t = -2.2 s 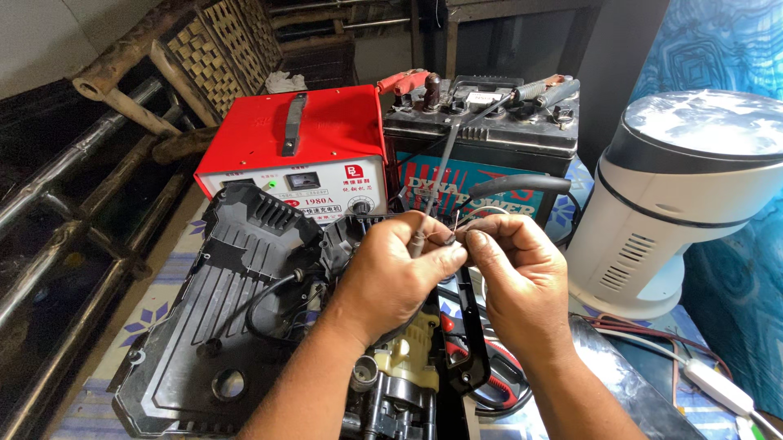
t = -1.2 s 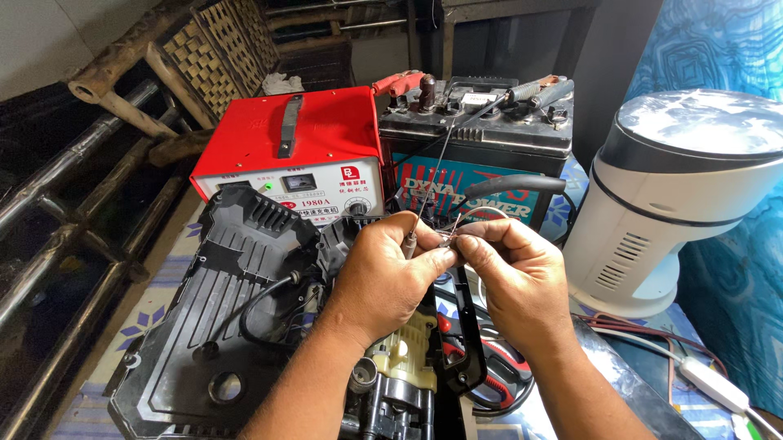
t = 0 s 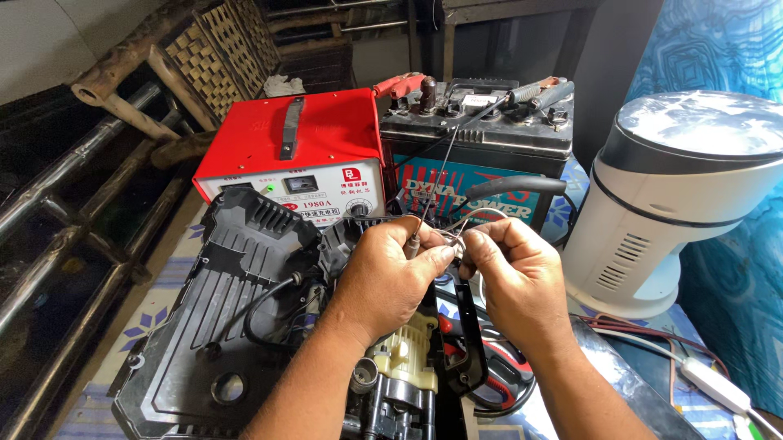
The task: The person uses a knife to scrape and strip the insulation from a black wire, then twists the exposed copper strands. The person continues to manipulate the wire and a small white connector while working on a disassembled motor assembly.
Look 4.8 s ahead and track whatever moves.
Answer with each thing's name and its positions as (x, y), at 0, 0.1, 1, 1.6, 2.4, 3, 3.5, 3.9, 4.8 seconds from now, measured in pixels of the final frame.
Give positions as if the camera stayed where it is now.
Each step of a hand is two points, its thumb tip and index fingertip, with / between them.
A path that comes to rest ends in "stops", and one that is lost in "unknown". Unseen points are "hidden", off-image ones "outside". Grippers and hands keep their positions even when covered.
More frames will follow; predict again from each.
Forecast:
knife: (423, 218) (423, 217) (411, 207) (410, 206) (394, 192) (272, 165) (227, 246) (241, 258) (261, 267)
thick black cable with thin wires and white connector: (450, 259) (450, 259) (429, 280) (427, 279) (430, 283) (380, 334) (369, 322) (375, 318) (386, 306)
left hand: (453, 250)/(451, 253) (451, 251)/(447, 256) (438, 240)/(441, 236) (437, 224)/(434, 244) (422, 204)/(412, 249) (317, 190)/(310, 216) (259, 272)/(255, 286) (257, 283)/(260, 300) (292, 295)/(297, 299)
right hand: (470, 239)/(467, 245) (475, 237)/(471, 252) (451, 250)/(454, 230) (448, 255)/(456, 233) (450, 257)/(472, 224) (446, 252)/(460, 237) (440, 251)/(458, 226) (461, 239)/(477, 220) (453, 245)/(470, 222)

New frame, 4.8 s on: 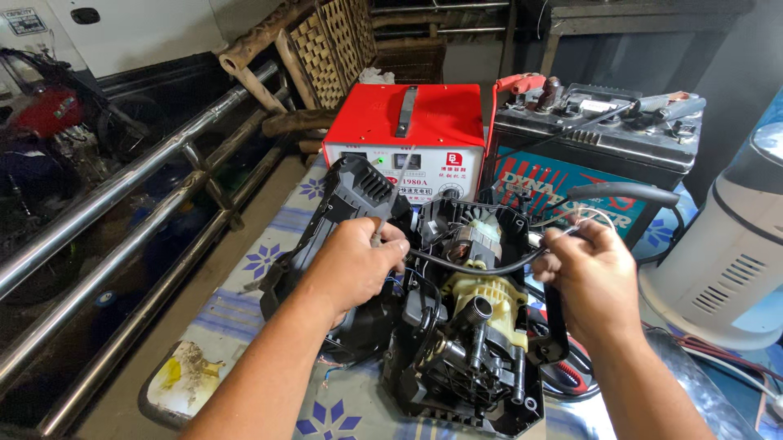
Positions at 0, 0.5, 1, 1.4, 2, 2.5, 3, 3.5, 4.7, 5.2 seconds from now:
knife: (382, 218) (382, 227) (352, 233) (324, 238) (303, 247) (330, 235) (420, 185) (415, 193) (423, 183) (423, 183)
thick black cable with thin wires and white connector: (483, 271) (538, 300) (538, 300) (538, 300) (538, 300) (538, 300) hidden hidden hidden hidden
black wire with blue and brown leads: (340, 367) (340, 367) (340, 367) (340, 367) (320, 340) (402, 233) (453, 214) (461, 227) (467, 220) (467, 217)
left hand: (404, 246)/(405, 251) (403, 252)/(407, 257) (376, 262)/(378, 264) (346, 265)/(346, 277) (324, 273)/(329, 283) (364, 266)/(365, 256) (448, 210)/(451, 216) (446, 213)/(444, 216) (455, 202)/(453, 208) (457, 207)/(458, 202)
right hand: (550, 232)/(566, 215) (528, 229)/(561, 194) (388, 307)/(389, 265) (338, 387)/(352, 338) (319, 377)/(327, 354) (404, 203)/(409, 214) (466, 199)/(458, 206) (482, 216)/(475, 216) (475, 217)/(470, 214) (472, 218)/(466, 216)

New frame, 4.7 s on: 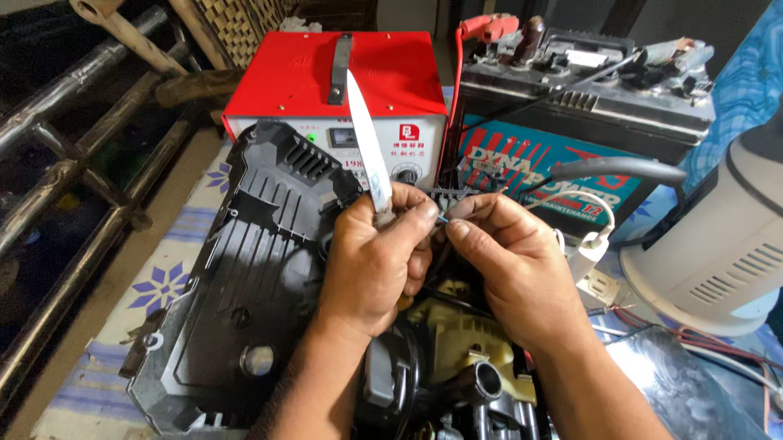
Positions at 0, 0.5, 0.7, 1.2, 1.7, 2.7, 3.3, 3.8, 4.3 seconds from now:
knife: (377, 181) (378, 182) (369, 183) (367, 190) (370, 190) (484, 222) stops
black wire with blue and brown leads: (442, 222) (442, 217) (437, 221) (431, 218) (436, 223) (470, 217) (471, 207) stops
left hand: (427, 207)/(424, 215) (432, 216)/(431, 207) (423, 211)/(422, 217) (422, 222)/(429, 211) (424, 214)/(424, 216) (473, 252)/(452, 201) (474, 250)/(458, 208) (477, 250)/(458, 212) (474, 253)/(464, 213)
right hand: (457, 226)/(449, 220) (452, 227)/(443, 223) (452, 228)/(443, 228) (447, 233)/(435, 226) (451, 233)/(456, 188) (474, 221)/(460, 210) (476, 223)/(466, 212) (479, 220)/(469, 210) (478, 226)/(464, 215)

